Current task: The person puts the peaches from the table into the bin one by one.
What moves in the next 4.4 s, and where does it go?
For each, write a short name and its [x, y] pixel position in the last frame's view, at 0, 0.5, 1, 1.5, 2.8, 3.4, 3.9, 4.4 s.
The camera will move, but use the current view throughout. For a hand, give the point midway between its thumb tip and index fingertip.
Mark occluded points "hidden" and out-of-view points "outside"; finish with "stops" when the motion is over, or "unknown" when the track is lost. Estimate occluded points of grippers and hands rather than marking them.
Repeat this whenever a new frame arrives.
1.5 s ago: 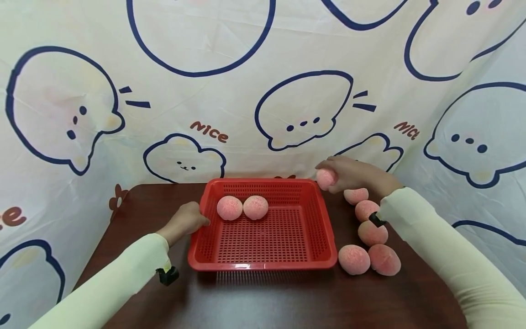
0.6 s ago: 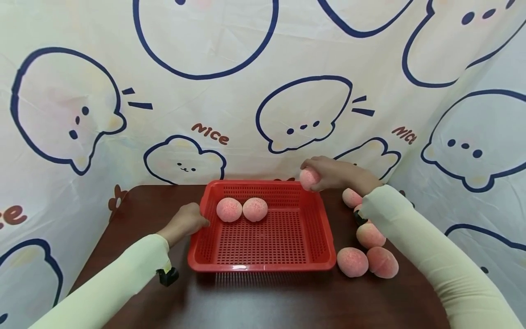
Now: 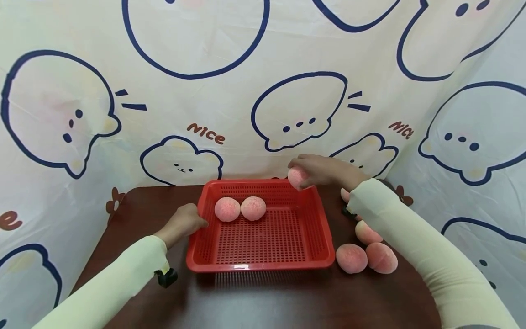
pink peach: [298, 177] [288, 178] [279, 186] [275, 194] [276, 206] stops
right hand: [286, 179] [276, 182] [270, 188] [267, 196] [265, 207] stops

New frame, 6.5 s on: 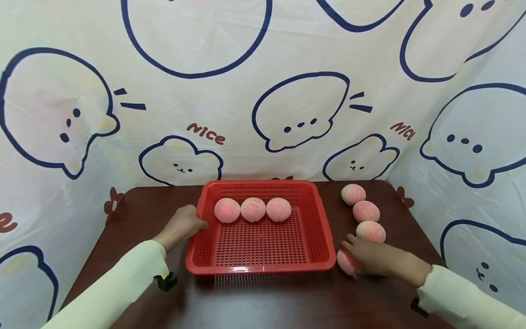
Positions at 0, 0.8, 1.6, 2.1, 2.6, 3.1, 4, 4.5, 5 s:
pink peach: [349, 260] [349, 262] [346, 221] [343, 204] [332, 196] [317, 189] [289, 191] [275, 193] [257, 198]
right hand: [342, 261] [341, 262] [338, 228] [334, 207] [322, 201] [306, 192] [280, 193] [266, 195] [250, 199]

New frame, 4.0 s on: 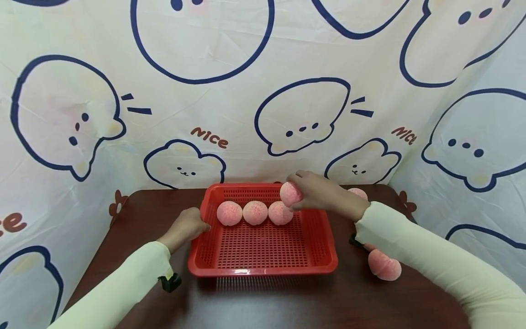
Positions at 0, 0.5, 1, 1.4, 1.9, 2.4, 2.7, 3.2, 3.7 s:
pink peach: [291, 194] [277, 195] [259, 201] [246, 206] [226, 217] [223, 230] [223, 233] stops
right hand: [282, 196] [268, 197] [252, 201] [239, 208] [219, 220] [216, 230] [214, 233] stops

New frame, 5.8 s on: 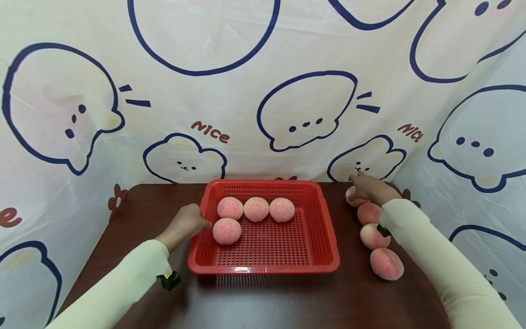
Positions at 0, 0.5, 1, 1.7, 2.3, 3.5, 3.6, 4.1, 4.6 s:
pale pink peach: [356, 196] [354, 196] [351, 192] [347, 182] [343, 180] [328, 173] [326, 173] [315, 174] [302, 179]

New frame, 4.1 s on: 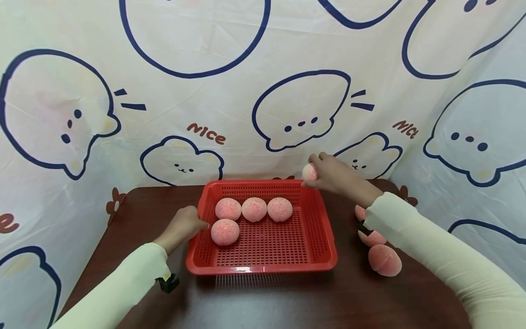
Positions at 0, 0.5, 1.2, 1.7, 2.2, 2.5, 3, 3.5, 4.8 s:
pale pink peach: [311, 173] [298, 179] [284, 185] [272, 195] [260, 206] [253, 212] [247, 226] [247, 229] [248, 233]
right hand: [300, 175] [288, 181] [274, 187] [262, 197] [249, 207] [243, 213] [234, 225] [235, 229] [239, 234]

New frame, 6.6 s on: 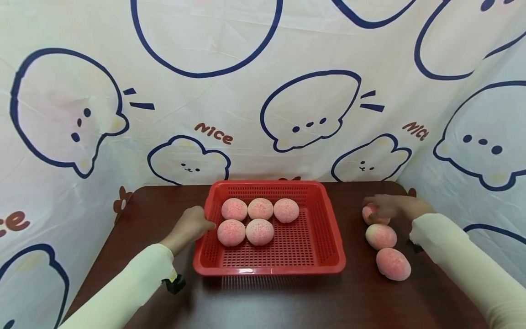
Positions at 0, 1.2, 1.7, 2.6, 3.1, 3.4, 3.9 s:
pink peach: hidden hidden hidden [349, 190] [339, 188] [333, 188] [315, 194]

